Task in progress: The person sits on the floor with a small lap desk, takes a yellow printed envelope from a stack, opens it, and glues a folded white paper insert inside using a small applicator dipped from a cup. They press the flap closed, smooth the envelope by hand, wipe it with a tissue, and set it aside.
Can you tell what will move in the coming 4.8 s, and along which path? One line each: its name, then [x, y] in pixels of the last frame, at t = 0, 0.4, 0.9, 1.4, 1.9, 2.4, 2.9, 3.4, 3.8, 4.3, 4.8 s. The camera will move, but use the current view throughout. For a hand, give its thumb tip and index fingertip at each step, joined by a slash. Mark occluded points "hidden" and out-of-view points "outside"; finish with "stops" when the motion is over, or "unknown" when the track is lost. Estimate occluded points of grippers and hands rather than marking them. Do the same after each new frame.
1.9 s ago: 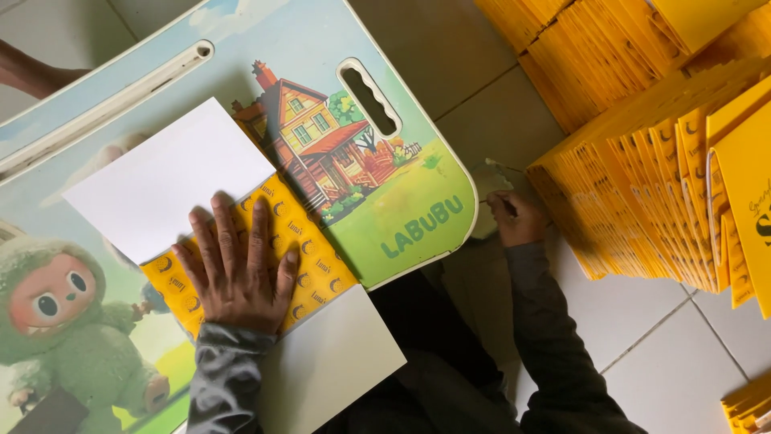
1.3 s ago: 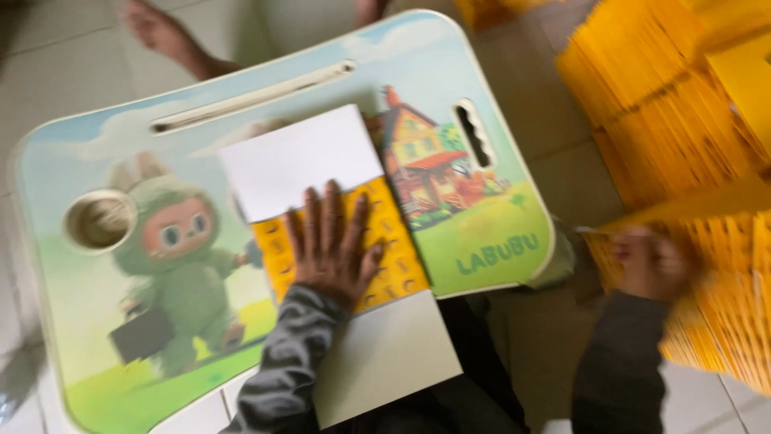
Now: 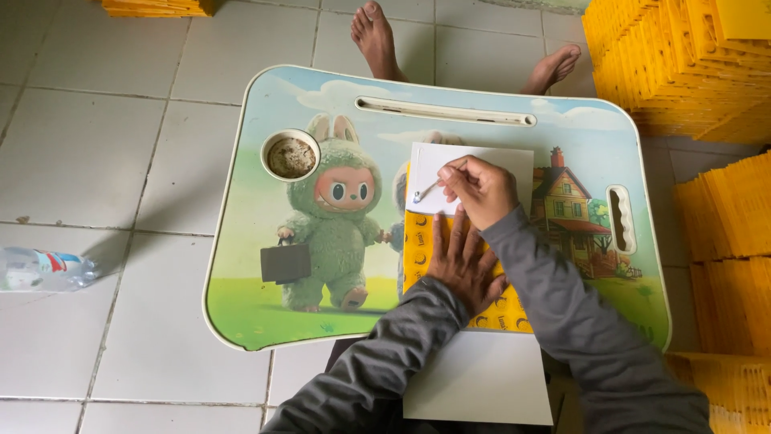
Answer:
small glue applicator stick: [431, 187] [434, 149] [430, 148] [426, 187] [470, 152] [441, 146] [542, 233] [522, 257] [534, 272] [561, 279] [505, 227]
left hand: [502, 276]/[501, 228] [505, 277]/[503, 230] [501, 277]/[501, 230] [500, 279]/[500, 231] [506, 278]/[503, 232] [501, 277]/[500, 234] [486, 267]/[483, 230] [412, 201]/[386, 142] [425, 168]/[448, 212] [465, 257]/[462, 242] [472, 278]/[491, 248]
right hand: [448, 167]/[444, 172] [449, 135]/[444, 140] [442, 138]/[439, 143] [441, 170]/[435, 174] [478, 138]/[476, 139] [442, 135]/[440, 134] [572, 226]/[560, 231] [566, 234]/[546, 245] [569, 248]/[554, 259] [574, 245]/[566, 257] [539, 198]/[527, 212]

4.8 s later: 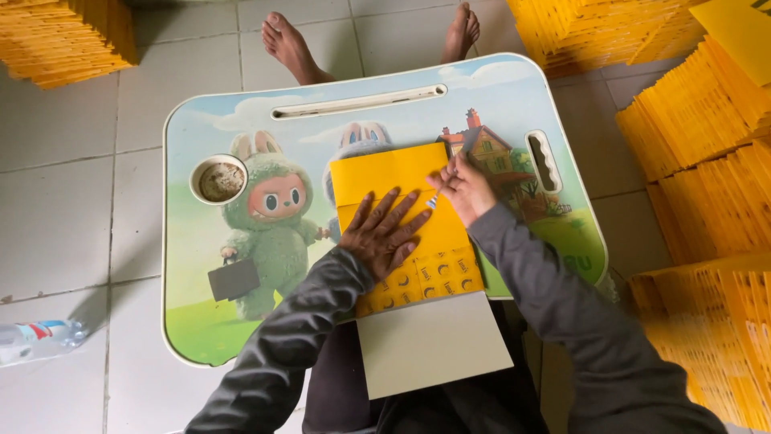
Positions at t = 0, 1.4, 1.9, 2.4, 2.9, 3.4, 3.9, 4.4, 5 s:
yellow paper envelope with white inner flaps: [406, 235] [407, 229] [405, 209] [417, 198] [433, 181] [432, 180] [422, 188] stops
small glue applicator stick: [441, 189] [467, 241] [470, 220] [676, 274] [575, 274] [576, 282] [638, 297] [524, 270] [529, 307]
left hand: [415, 245]/[428, 213] [412, 259]/[421, 216] [433, 246]/[433, 201] [451, 246]/[469, 208] [473, 241]/[480, 195] [473, 259]/[479, 197] [470, 260]/[477, 200] stops
right hand: [464, 153]/[457, 169] [484, 201]/[474, 217] [492, 182]/[482, 196] [725, 296]/[722, 290] [580, 279]/[581, 274] [588, 285]/[583, 282] [679, 294]/[662, 299] [546, 269]/[540, 267] [549, 298]/[539, 300]

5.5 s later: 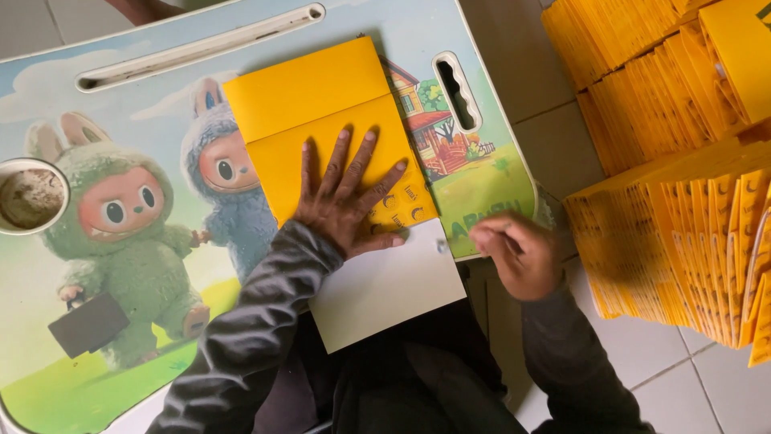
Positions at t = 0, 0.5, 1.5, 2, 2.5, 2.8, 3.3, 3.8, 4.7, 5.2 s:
yellow paper envelope with white inner flaps: [333, 157] [335, 157] [334, 156] [318, 124] [312, 127] [310, 129] [309, 127] [309, 126] [322, 116] [316, 119]
small glue applicator stick: [459, 237] [461, 231] [464, 252] [480, 260] [439, 274] [417, 285] [429, 276] [426, 277] [526, 227] [528, 236]
right hand: [483, 235]/[472, 236] [486, 227]/[475, 227] [486, 249]/[474, 250] [510, 274]/[497, 261] [455, 293]/[453, 289] [438, 309]/[427, 302] [444, 304]/[436, 298] [453, 304]/[445, 299] [528, 231]/[529, 223] [544, 230]/[540, 231]

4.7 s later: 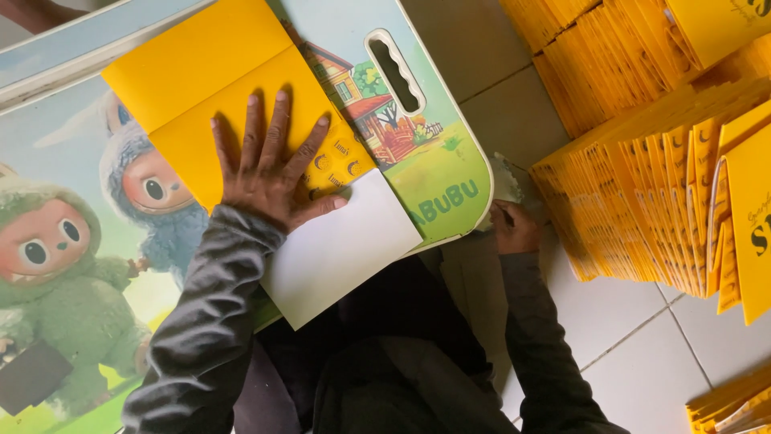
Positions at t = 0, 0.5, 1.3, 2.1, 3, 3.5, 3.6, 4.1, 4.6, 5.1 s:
yellow paper envelope with white inner flaps: [247, 121] [241, 125] [248, 138] [248, 140] [240, 139] [260, 132] [259, 129] [261, 128] [254, 135] [264, 171]
small glue applicator stick: [493, 207] [495, 216] [328, 322] [318, 325] [296, 333] [264, 318] [283, 337] [244, 292] [392, 360] [349, 319]
left hand: [348, 204]/[327, 118] [346, 209]/[326, 120] [347, 215]/[325, 130] [348, 216]/[324, 131] [335, 211]/[320, 135] [311, 194]/[321, 150] [312, 193]/[322, 150] [315, 195]/[323, 149] [305, 196]/[322, 156] [239, 130]/[280, 132]
right hand: [495, 211]/[495, 203] [511, 209]/[508, 209] [349, 319]/[346, 315] [345, 322]/[338, 322] [320, 330]/[307, 327] [294, 328]/[274, 324] [312, 349]/[295, 345] [282, 300]/[254, 297] [417, 363]/[408, 357] [363, 306]/[359, 310]

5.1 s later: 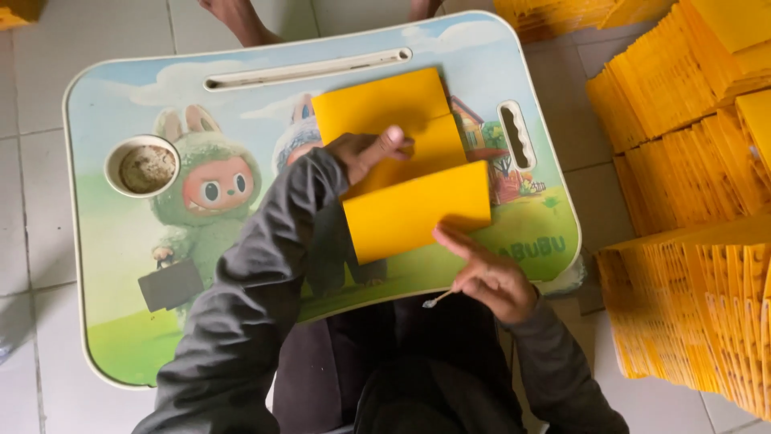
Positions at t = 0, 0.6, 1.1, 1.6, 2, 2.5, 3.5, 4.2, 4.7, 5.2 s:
yellow paper envelope with white inner flaps: [404, 163] [394, 157] [402, 162] [418, 174] [407, 185] [375, 203] [388, 177] [383, 175] [386, 191] [390, 167]
small glue applicator stick: [441, 297] [468, 192] [634, 268] [567, 298] hidden hidden hidden hidden hidden hidden
left hand: [398, 128]/[409, 142] [407, 226]/[425, 204] [414, 245]/[437, 224] [428, 245]/[452, 233] [425, 260]/[446, 245] [398, 301]/[381, 240] [396, 269]/[380, 220] [412, 241]/[416, 193] [375, 260]/[354, 214] [406, 237]/[403, 189]
right hand: [458, 286]/[450, 292] [495, 157]/[482, 173] [663, 296]/[668, 289] [567, 312]/[571, 306] [606, 282]/[609, 269] [411, 274]/[410, 229] [388, 260]/[383, 213] [406, 235]/[409, 191] [409, 245]/[412, 196] [403, 231]/[409, 187]

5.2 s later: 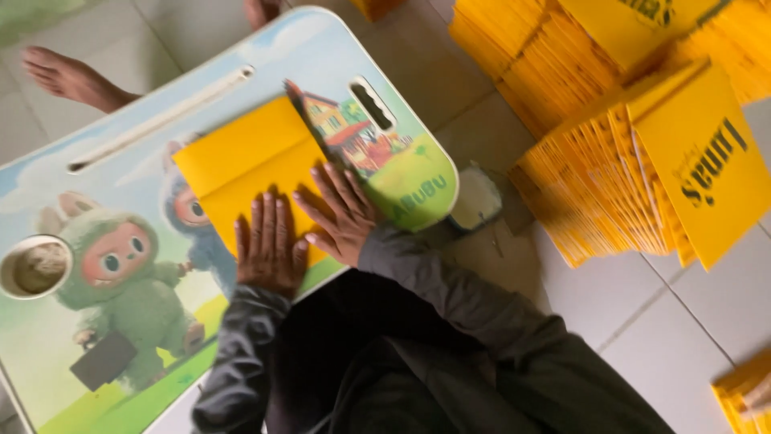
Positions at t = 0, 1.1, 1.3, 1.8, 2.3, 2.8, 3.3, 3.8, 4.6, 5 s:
yellow paper envelope with white inner flaps: [265, 187] [265, 192] [264, 194] [260, 205] [269, 210] [277, 209] [265, 194] [262, 202] [276, 207] [270, 207]
left hand: [307, 244]/[285, 201] [307, 248]/[292, 207] [314, 242]/[289, 205] [303, 265]/[272, 225] [298, 267]/[251, 238] [309, 246]/[267, 203] [305, 225]/[269, 187] [308, 226]/[273, 188] [305, 233]/[273, 194] [304, 233]/[272, 193]
right hand: [308, 238]/[294, 197] [319, 233]/[301, 198] [316, 228]/[300, 195] [329, 241]/[304, 209] [326, 248]/[308, 205] [297, 213]/[278, 172] [292, 202]/[286, 169] [298, 206]/[292, 182] [318, 218]/[309, 192] [400, 161]/[402, 127]

